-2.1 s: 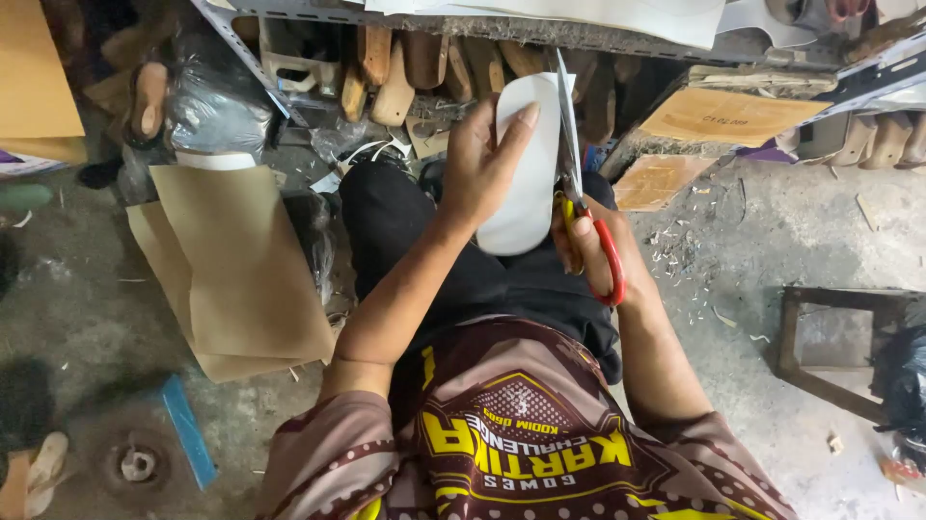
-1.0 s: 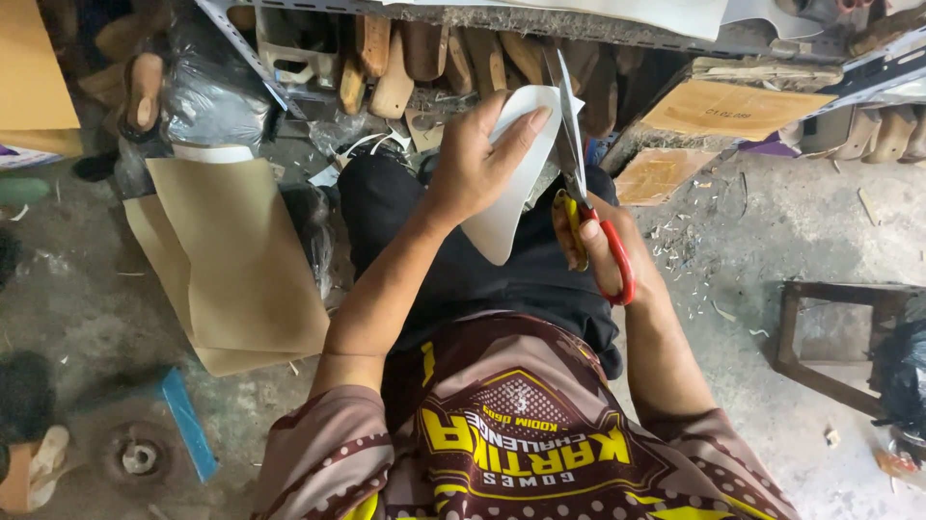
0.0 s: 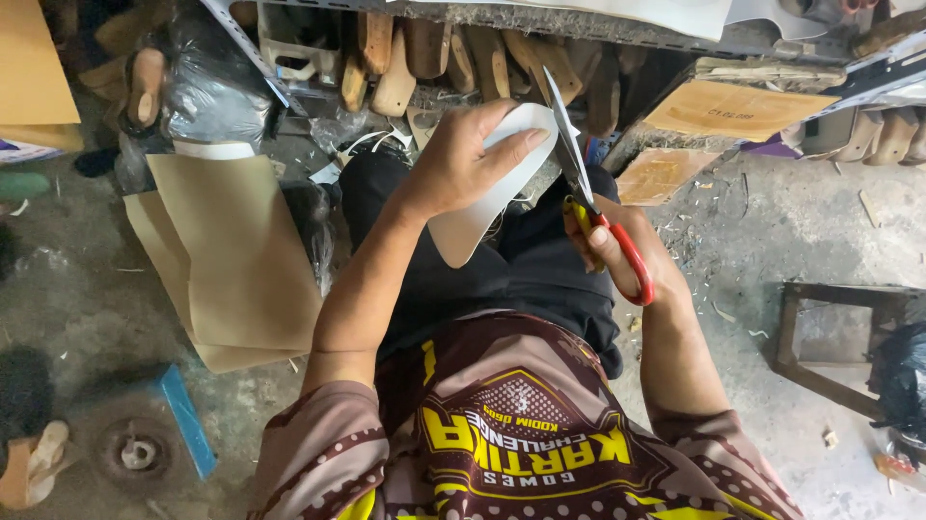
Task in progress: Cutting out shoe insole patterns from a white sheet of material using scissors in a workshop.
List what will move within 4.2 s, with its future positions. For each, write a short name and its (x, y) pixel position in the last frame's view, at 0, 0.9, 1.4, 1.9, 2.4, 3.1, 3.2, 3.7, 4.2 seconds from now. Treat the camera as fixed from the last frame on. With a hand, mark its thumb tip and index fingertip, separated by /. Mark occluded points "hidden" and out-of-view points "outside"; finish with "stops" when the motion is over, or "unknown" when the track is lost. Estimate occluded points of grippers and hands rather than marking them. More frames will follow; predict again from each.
scissors with red and yellow handles: (584, 202) (584, 205) (621, 169) (659, 115) (613, 145) (574, 188) stops
white insole cutout: (496, 185) (470, 189) (472, 188) (530, 103) (471, 110) (474, 104) (471, 105) (465, 105) (461, 103)
left hand: (540, 142)/(537, 140) (520, 154)/(512, 155) (527, 160)/(512, 162) (487, 143)/(493, 166) (564, 121)/(543, 102) (545, 116)/(532, 83) (544, 118)/(526, 83) (541, 121)/(522, 85) (532, 113)/(527, 85)
right hand: (588, 228)/(573, 238) (588, 236)/(582, 245) (612, 199)/(592, 205) (603, 124)/(605, 131) (590, 165)/(567, 169) (570, 224)/(540, 208) stops

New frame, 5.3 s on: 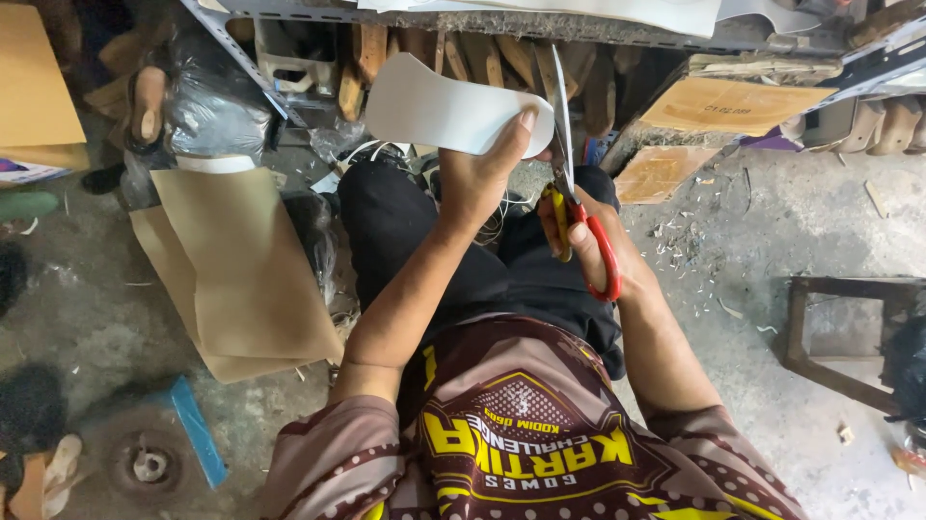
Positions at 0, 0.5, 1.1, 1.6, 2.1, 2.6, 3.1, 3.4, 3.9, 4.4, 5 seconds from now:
left hand: (541, 128)/(521, 92) (534, 120)/(528, 104) (529, 129)/(516, 103) (530, 123)/(520, 95) (529, 121)/(524, 95) (527, 126)/(525, 105) (524, 131)/(523, 108) (520, 131)/(521, 112) (527, 132)/(535, 133) (529, 140)/(529, 120) (524, 137)/(526, 116)
right hand: (573, 227)/(539, 216) (573, 224)/(539, 222) (576, 228)/(536, 214) (569, 227)/(533, 206) (571, 225)/(537, 213) (574, 220)/(549, 227) (575, 223)/(554, 231) (574, 225)/(561, 238) (584, 225)/(540, 211) (573, 233)/(535, 216) (576, 223)/(542, 221)

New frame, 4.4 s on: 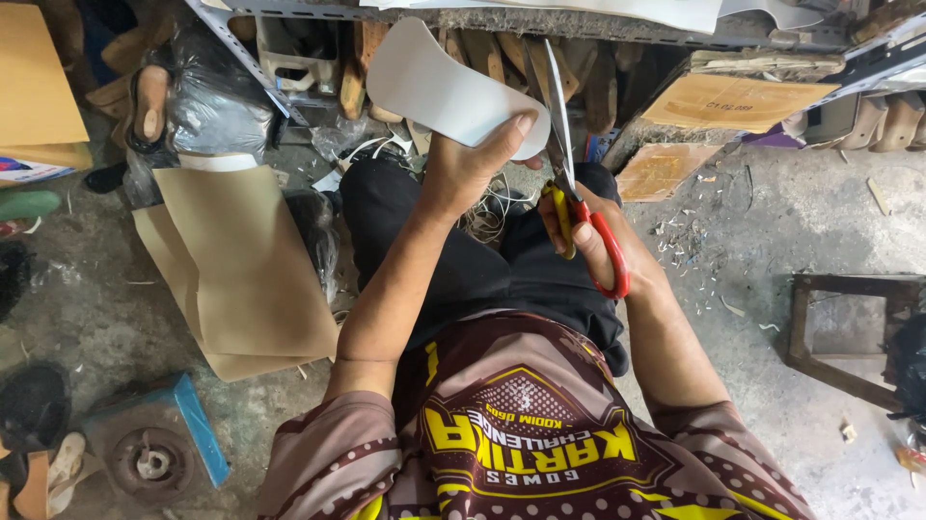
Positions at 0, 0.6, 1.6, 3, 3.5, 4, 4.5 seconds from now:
scissors with red and yellow handles: (570, 185) (571, 184) (559, 188) (557, 187) (554, 184) (614, 130) (551, 173)
white insole cutout: (453, 95) (453, 96) (459, 112) (455, 133) (451, 134) (470, 139) (450, 126)
left hand: (532, 133)/(532, 113) (527, 130)/(528, 109) (517, 111)/(516, 95) (530, 113)/(529, 105) (530, 115)/(524, 103) (554, 122)/(545, 113) (524, 104)/(518, 96)
right hand: (576, 228)/(538, 211) (579, 218)/(545, 216) (567, 217)/(527, 205) (554, 212)/(528, 209) (551, 203)/(532, 213) (566, 139)/(562, 146) (550, 200)/(521, 194)

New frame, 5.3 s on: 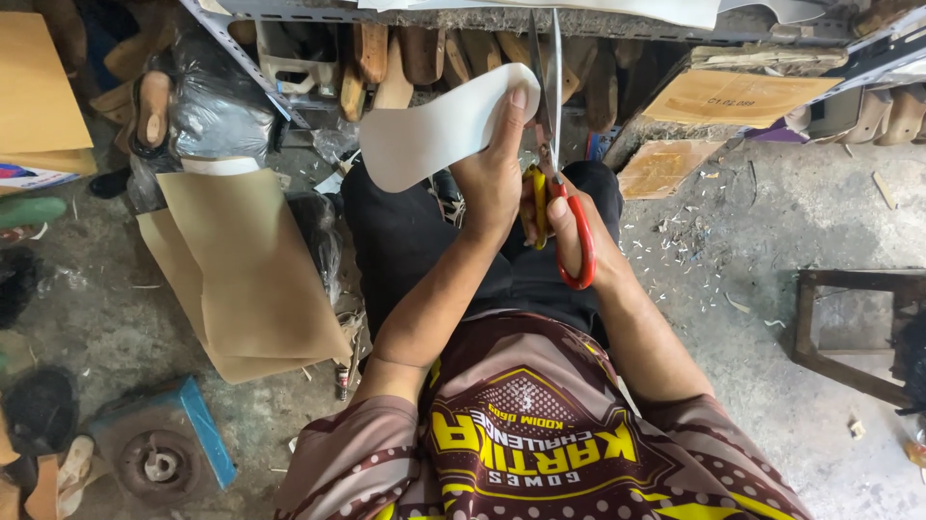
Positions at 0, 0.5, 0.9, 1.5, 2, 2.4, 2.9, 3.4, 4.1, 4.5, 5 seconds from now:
scissors with red and yellow handles: (551, 172) (547, 173) (548, 173) (548, 168) (548, 170) (548, 169) (609, 138) (609, 154) (587, 191) (557, 160) (551, 149)
white insole cutout: (446, 127) (443, 127) (442, 128) (445, 126) (445, 129) (444, 128) (482, 125) (467, 67) (501, 103) (512, 139) (521, 156)
left hand: (520, 105)/(513, 90) (518, 103)/(512, 89) (519, 102)/(512, 89) (520, 101)/(513, 89) (520, 103)/(511, 90) (518, 103)/(509, 91) (545, 131)/(558, 155) (492, 63)/(470, 46) (502, 82)/(484, 59) (513, 96)/(500, 75) (511, 97)/(504, 75)
right hand: (555, 197)/(522, 197) (546, 199)/(523, 202) (544, 193)/(527, 204) (546, 201)/(524, 192) (543, 198)/(524, 196) (547, 195)/(530, 203) (557, 153)/(561, 162) (560, 166)/(561, 182) (551, 192)/(537, 234) (535, 205)/(527, 207) (523, 234)/(527, 213)

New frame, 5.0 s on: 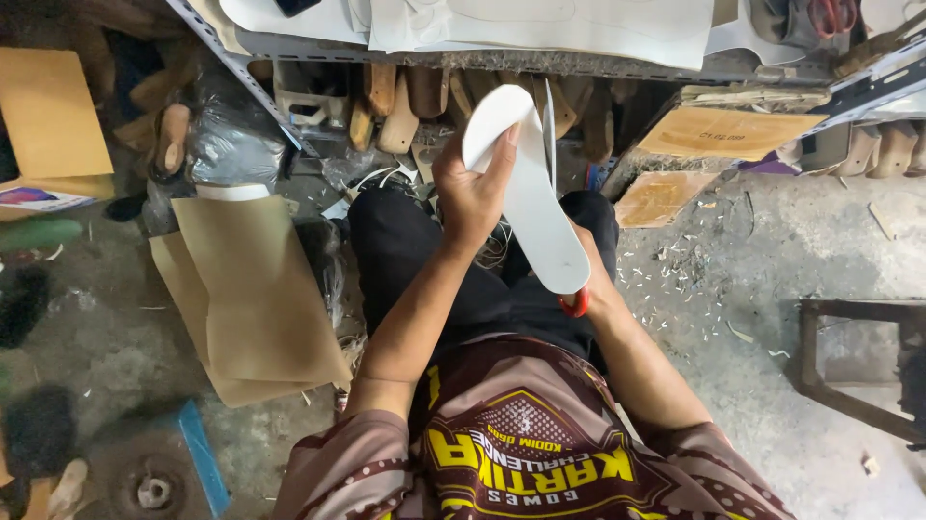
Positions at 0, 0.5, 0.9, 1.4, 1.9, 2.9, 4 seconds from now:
scissors with red and yellow handles: (553, 181) (553, 182) (554, 183) (556, 188) (555, 189) (556, 194) (602, 190)
white insole cutout: (524, 188) (523, 190) (525, 190) (523, 190) (525, 193) (521, 189) (516, 166)
right hand: (527, 261)/(530, 240) (523, 279)/(534, 250) (523, 268)/(533, 246) (525, 234)/(522, 238) (526, 263)/(529, 245) (531, 249)/(537, 250) (546, 224)/(549, 220)

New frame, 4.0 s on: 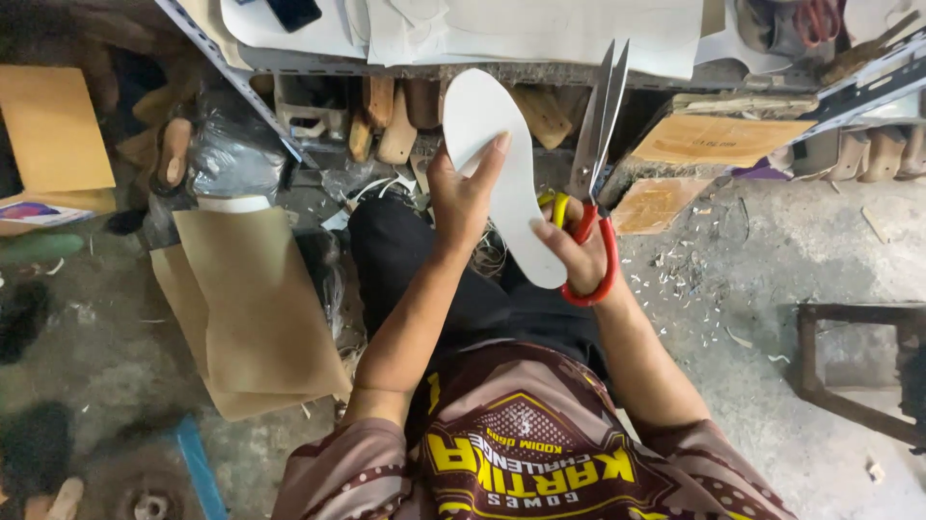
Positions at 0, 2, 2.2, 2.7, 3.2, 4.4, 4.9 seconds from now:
scissors with red and yellow handles: (589, 195) (614, 242) (613, 245) (612, 251) (611, 250) (614, 249) (596, 217)
black smartphone: (294, 12) (294, 12) (294, 12) (268, 12) (274, 13) (289, 2) (289, 2)
white rough-cut sheet piece: hidden hidden hidden (407, 23) (407, 23) (414, 1) (429, 61)
left hand: (507, 144)/(494, 134) outside outside (296, 2)/(235, 14) (298, 5)/(235, 8) (433, 13)/(370, 16) (435, 88)/(421, 84)
right hand: (536, 229)/(539, 225) (597, 258)/(590, 270) (595, 260)/(587, 275) (593, 266)/(584, 279) (593, 264)/(584, 276) (597, 260)/(588, 277) (581, 226)/(575, 249)

